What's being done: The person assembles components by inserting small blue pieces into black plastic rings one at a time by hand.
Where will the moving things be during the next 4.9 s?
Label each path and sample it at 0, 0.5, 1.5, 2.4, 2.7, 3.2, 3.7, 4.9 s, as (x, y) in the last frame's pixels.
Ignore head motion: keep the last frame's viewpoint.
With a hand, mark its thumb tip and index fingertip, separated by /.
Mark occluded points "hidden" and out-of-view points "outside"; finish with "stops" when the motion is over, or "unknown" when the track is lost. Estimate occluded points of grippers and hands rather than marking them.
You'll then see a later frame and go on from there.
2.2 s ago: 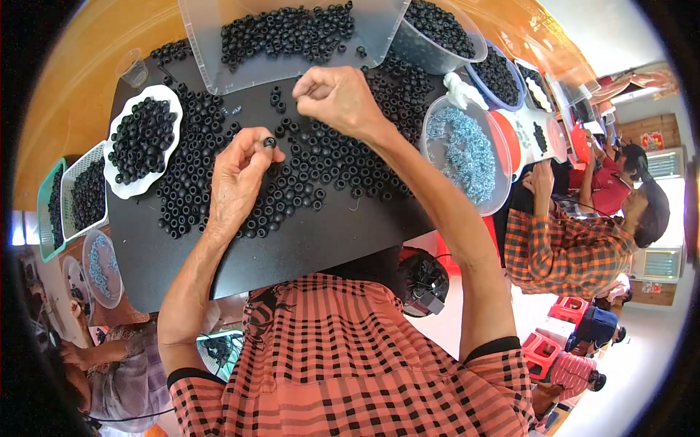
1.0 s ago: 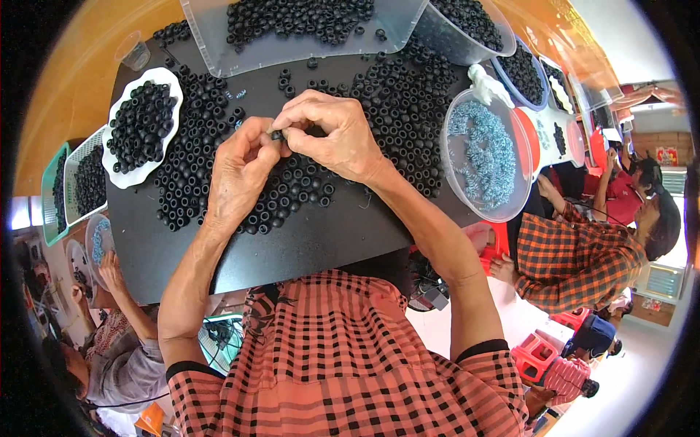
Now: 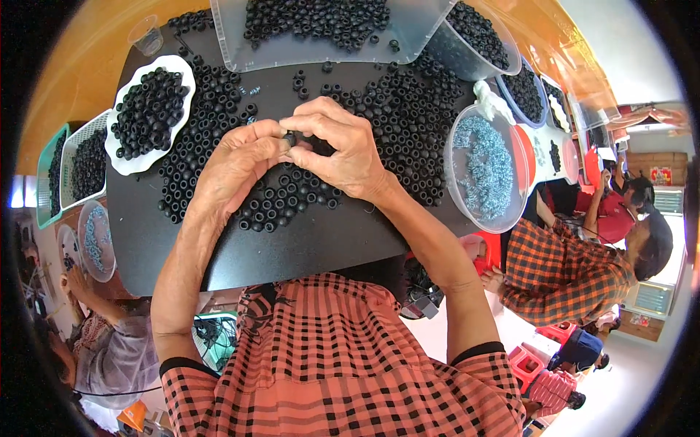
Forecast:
black plastic ring: (290, 139) (294, 137) (301, 120) hidden hidden hidden hidden hidden
left hand: (278, 138)/(289, 135) (283, 138)/(296, 134) (242, 106)/(255, 107) (250, 112)/(257, 108) (275, 101)/(285, 86) (284, 99)/(293, 90) (293, 106)/(289, 100) (280, 107)/(292, 97)
right hand: (296, 149)/(285, 124) (295, 149)/(288, 123) (317, 124)/(314, 116) (301, 146)/(294, 136) (338, 109)/(339, 100) (337, 111)/(336, 100) (339, 103)/(336, 94) (301, 104)/(299, 94)

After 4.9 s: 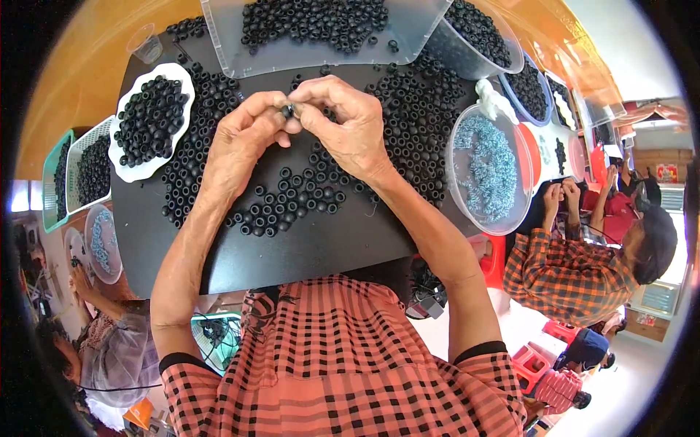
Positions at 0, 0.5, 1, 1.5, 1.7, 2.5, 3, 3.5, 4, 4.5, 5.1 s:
black plastic ring: (288, 111) (281, 114) (287, 115) (285, 116) (280, 112) (285, 115) (291, 115) (289, 117) (282, 112) (231, 75) (251, 87)
left hand: (278, 113)/(290, 102) (275, 114)/(289, 106) (279, 114)/(287, 108) (284, 122)/(286, 111) (274, 112)/(286, 107) (272, 115)/(291, 111) (278, 118)/(296, 113) (280, 118)/(298, 117) (272, 112)/(288, 106) (220, 78)/(237, 75) (240, 88)/(254, 84)
right hand: (299, 110)/(296, 100) (298, 111)/(292, 102) (297, 113)/(291, 105) (296, 115)/(291, 107) (296, 114)/(290, 106) (302, 112)/(298, 101) (302, 110)/(297, 99) (297, 116)/(295, 107) (297, 113)/(297, 106) (329, 117)/(326, 108) (323, 127)/(313, 117)

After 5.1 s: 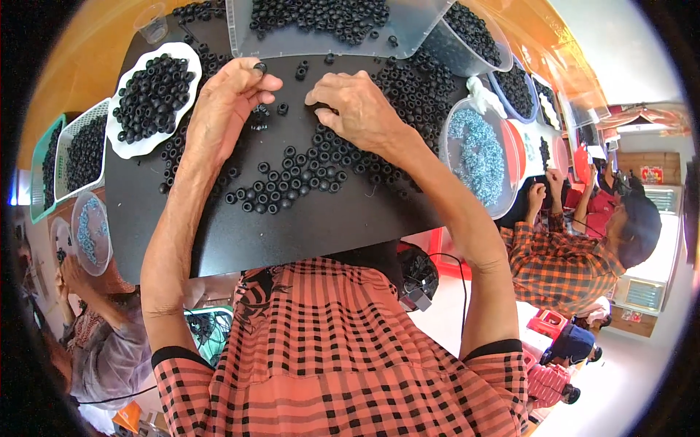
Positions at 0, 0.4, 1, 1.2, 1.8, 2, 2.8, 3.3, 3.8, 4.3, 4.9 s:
black plastic ring: (260, 68) (271, 83) (272, 103) (281, 109) (289, 118) (288, 117) (294, 122) (292, 119) (290, 113) (290, 121) (293, 122)
left hand: (251, 67)/(263, 66) (262, 84)/(273, 81) (266, 106)/(275, 102) (275, 111)/(284, 107) (284, 119)/(295, 116) (285, 119)/(295, 117) (288, 123)/(302, 116) (287, 120)/(298, 117) (281, 117)/(292, 113) (280, 122)/(289, 117) (280, 123)/(291, 119)
right hand: (324, 113)/(316, 103) (324, 113)/(316, 100) (328, 105)/(318, 93) (314, 102)/(307, 87) (298, 111)/(286, 108) (302, 112)/(291, 109) (308, 121)/(302, 113) (304, 120)/(295, 102) (291, 130)/(290, 96) (292, 130)/(290, 107) (297, 133)/(296, 107)

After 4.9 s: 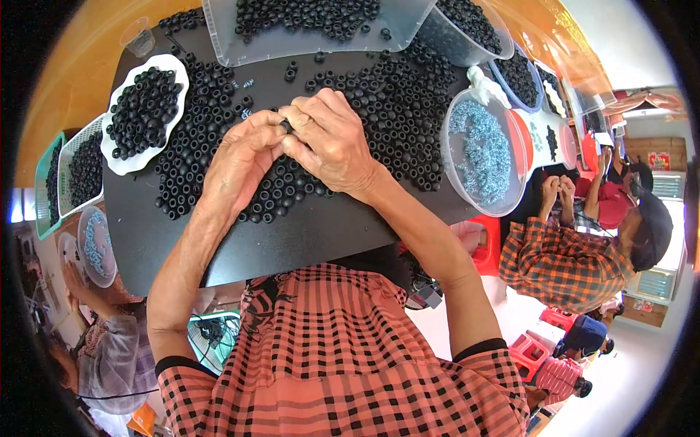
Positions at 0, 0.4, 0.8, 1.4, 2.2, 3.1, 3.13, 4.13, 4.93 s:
black plastic ring: (287, 126) (288, 124) (289, 117) (307, 111) hidden hidden hidden hidden hidden
left hand: (273, 127)/(284, 123) (278, 125)/(291, 119) (265, 115)/(284, 112) (258, 110)/(277, 110) (252, 112)/(266, 113) (265, 125)/(279, 124) (265, 126)/(279, 125) (259, 110)/(273, 109) (271, 126)/(285, 122)
right hand: (292, 137)/(288, 110) (290, 133)/(287, 112) (291, 128)/(291, 105) (309, 114)/(316, 95) (370, 59)/(370, 54) (358, 64)/(356, 56) (356, 66)/(354, 58) (271, 122)/(261, 105) (295, 127)/(287, 116)

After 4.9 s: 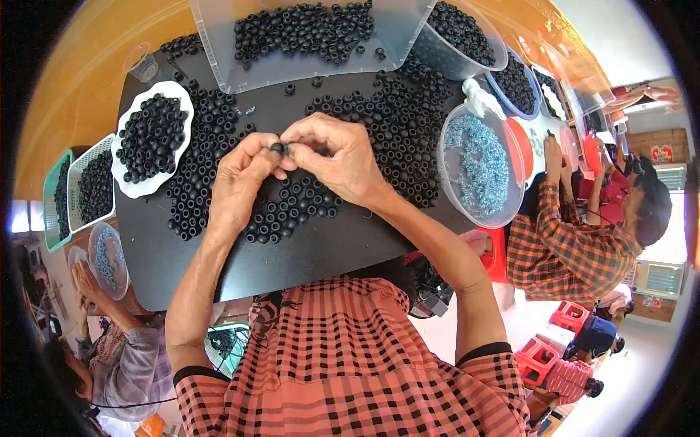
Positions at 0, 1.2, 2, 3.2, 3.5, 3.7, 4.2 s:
black plastic ring: (277, 147) (274, 151) (269, 147) (242, 129) (207, 117) (209, 121) (267, 149)
left hand: (272, 152)/(284, 146) (268, 156)/(279, 148) (265, 152)/(276, 146) (237, 134)/(247, 126) (202, 125)/(215, 115) (202, 126)/(215, 119) (261, 151)/(273, 147)
right hand: (294, 152)/(286, 142) (261, 104)/(263, 95) (267, 103)/(264, 96) (285, 126)/(278, 125) (296, 115)/(288, 109) (303, 122)/(293, 115) (273, 130)/(276, 129)

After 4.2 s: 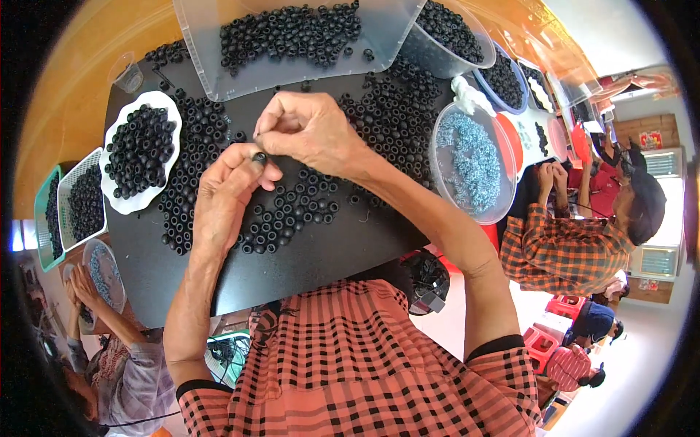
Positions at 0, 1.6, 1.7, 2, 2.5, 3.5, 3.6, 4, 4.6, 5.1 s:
black plastic ring: (259, 158) (267, 161) (266, 161) (269, 163) (270, 162) (273, 164) (274, 164) (273, 162) stops
small blue piece: (256, 135) (271, 157) (271, 157) hidden hidden hidden hidden hidden hidden hidden
left hand: (253, 161)/(265, 156) (266, 166)/(274, 164) (266, 167)/(274, 164) (266, 168)/(277, 165) (266, 165)/(278, 162) (261, 170)/(271, 161) (261, 167)/(271, 158) (260, 167)/(269, 156) (263, 166)/(272, 155) (255, 158)/(272, 155)
right hand: (265, 138)/(267, 137) (280, 160)/(272, 155) (280, 160)/(271, 154) (281, 161)/(272, 154) (278, 162)/(270, 151) (278, 174)/(269, 148) (278, 173)/(269, 148) (278, 169)/(269, 147) (281, 173)/(273, 150) (280, 163)/(273, 143)

